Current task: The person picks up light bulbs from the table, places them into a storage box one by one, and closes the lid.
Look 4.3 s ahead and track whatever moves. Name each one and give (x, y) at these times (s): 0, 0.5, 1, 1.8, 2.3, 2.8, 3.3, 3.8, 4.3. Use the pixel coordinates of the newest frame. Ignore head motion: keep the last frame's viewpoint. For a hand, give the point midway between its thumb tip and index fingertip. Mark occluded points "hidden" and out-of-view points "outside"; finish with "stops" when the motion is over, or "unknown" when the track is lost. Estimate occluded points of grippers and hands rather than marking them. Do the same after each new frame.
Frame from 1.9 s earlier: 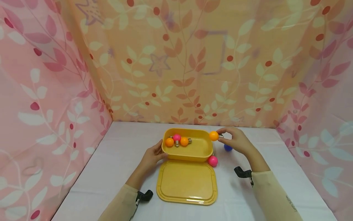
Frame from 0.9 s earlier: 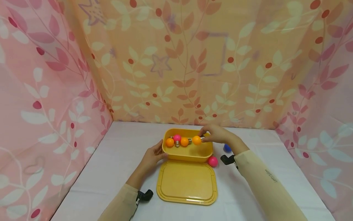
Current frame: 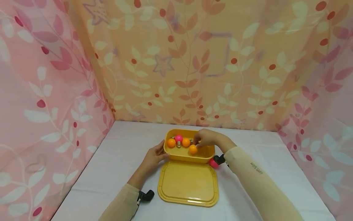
pink light bulb: (214, 164) (214, 164) (214, 164) (214, 164) (214, 164) (214, 164) (215, 163) (217, 162) (223, 157)
right hand: (195, 147) (197, 143) (208, 140) (216, 147) (217, 150) (216, 155) (215, 162) (216, 163) (222, 159)

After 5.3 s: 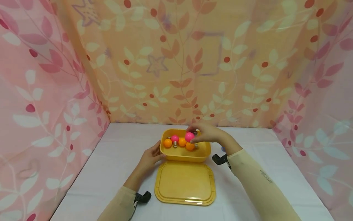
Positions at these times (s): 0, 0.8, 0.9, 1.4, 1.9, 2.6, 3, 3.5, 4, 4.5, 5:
pink light bulb: (190, 137) (180, 145) (179, 146) (174, 153) (170, 150) stops
right hand: (187, 139) (178, 147) (178, 148) (177, 150) (188, 141) (216, 137) (222, 139) (225, 142) (226, 145) (228, 147) (227, 142)

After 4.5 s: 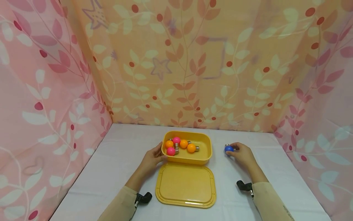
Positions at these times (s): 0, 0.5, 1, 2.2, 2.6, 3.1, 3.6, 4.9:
blue light bulb: (229, 150) (228, 145) (222, 139) (198, 144) (194, 146) (190, 150) (190, 152) (192, 156)
right hand: (229, 150) (228, 145) (222, 139) (197, 145) (192, 148) (190, 151) (189, 154) (194, 153)

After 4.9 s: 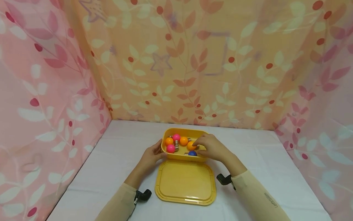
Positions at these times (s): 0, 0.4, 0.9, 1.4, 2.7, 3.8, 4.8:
yellow box lid: (185, 182) (185, 182) (185, 182) (185, 182) (185, 182) (189, 177) (192, 151)
left hand: (164, 147) (163, 148) (157, 164) (153, 176) (159, 178) (160, 171) (162, 155)
right hand: (194, 151) (202, 153) (209, 160) (213, 169) (213, 184) (217, 179) (219, 164)

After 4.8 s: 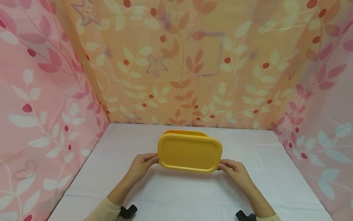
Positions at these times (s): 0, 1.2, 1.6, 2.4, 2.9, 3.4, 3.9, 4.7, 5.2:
yellow box lid: (190, 153) (187, 147) (188, 144) (187, 137) (186, 139) (185, 141) (185, 143) stops
left hand: (159, 158) (158, 150) (161, 150) (161, 143) (162, 142) (161, 145) (161, 147) (162, 148) unknown
right hand: (218, 165) (216, 152) (216, 152) (213, 146) (210, 145) (209, 146) (207, 149) stops

